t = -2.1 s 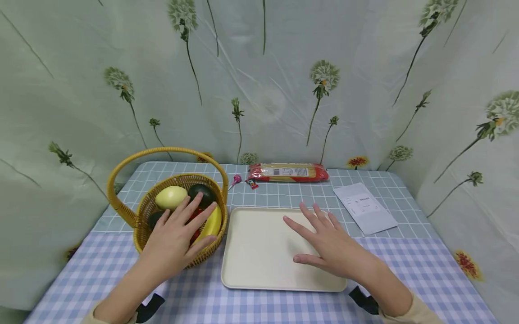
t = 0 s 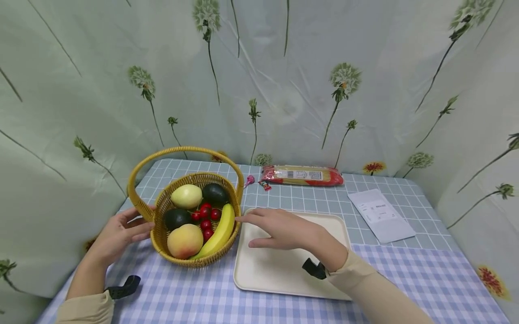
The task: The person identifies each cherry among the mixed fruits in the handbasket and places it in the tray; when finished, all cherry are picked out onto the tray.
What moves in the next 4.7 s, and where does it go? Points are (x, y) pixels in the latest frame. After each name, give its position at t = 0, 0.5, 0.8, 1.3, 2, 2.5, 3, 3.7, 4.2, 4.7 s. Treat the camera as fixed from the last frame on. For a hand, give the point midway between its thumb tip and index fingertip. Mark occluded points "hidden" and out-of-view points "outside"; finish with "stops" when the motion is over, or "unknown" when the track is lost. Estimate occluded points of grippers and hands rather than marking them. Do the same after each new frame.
right hand: (240, 235) (217, 219) (203, 216) (186, 209) (190, 214) (198, 217) (199, 218) (195, 219) (197, 216) (207, 217)

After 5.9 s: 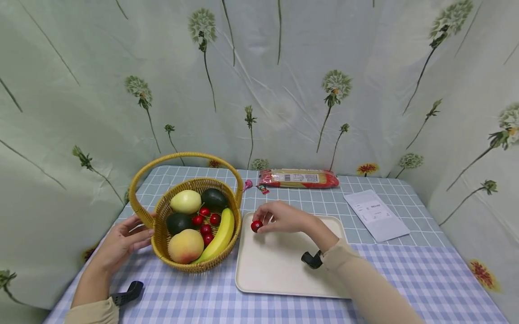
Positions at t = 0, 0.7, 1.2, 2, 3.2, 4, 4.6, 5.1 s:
right hand: (253, 230) (251, 232) (251, 235) (250, 234) (251, 234) (247, 222) (210, 225) (195, 222)

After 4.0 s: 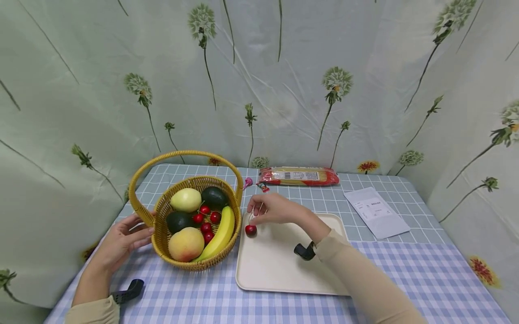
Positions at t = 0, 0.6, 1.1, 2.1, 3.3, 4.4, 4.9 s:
red cherry: (215, 217) (215, 217) hidden hidden hidden (210, 215) (229, 212)
right hand: (248, 220) (211, 224) (195, 221) (197, 228) (202, 226) (205, 223) (221, 219)

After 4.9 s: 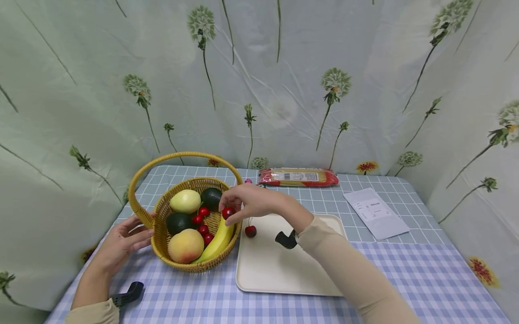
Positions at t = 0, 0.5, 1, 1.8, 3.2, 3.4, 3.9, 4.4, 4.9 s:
red cherry: (228, 213) (247, 216) (265, 216) (267, 226) stops
right hand: (220, 220) (240, 221) (258, 222) (261, 232) (259, 234) (259, 234) (259, 233) (258, 219) (230, 224)

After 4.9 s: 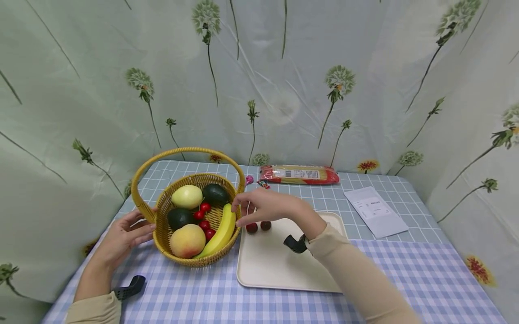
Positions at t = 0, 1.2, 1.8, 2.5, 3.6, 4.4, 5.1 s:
right hand: (233, 221) (197, 211) (194, 212) (193, 217) (189, 222) (193, 224) (199, 221)

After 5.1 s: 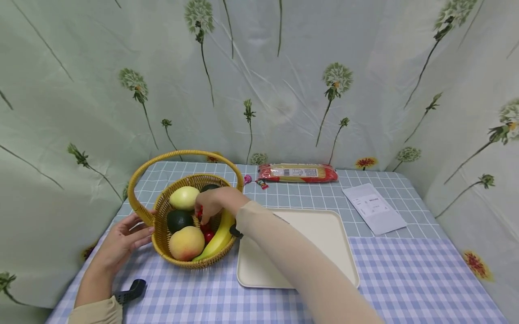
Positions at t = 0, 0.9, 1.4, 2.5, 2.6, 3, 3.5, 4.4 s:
red cherry: (200, 213) (211, 210) (233, 209) (277, 210) (279, 211) (284, 215) (283, 219) (281, 223)
right hand: (197, 223) (204, 220) (227, 216) (272, 215) (274, 216) (280, 221) (279, 225) (276, 227)

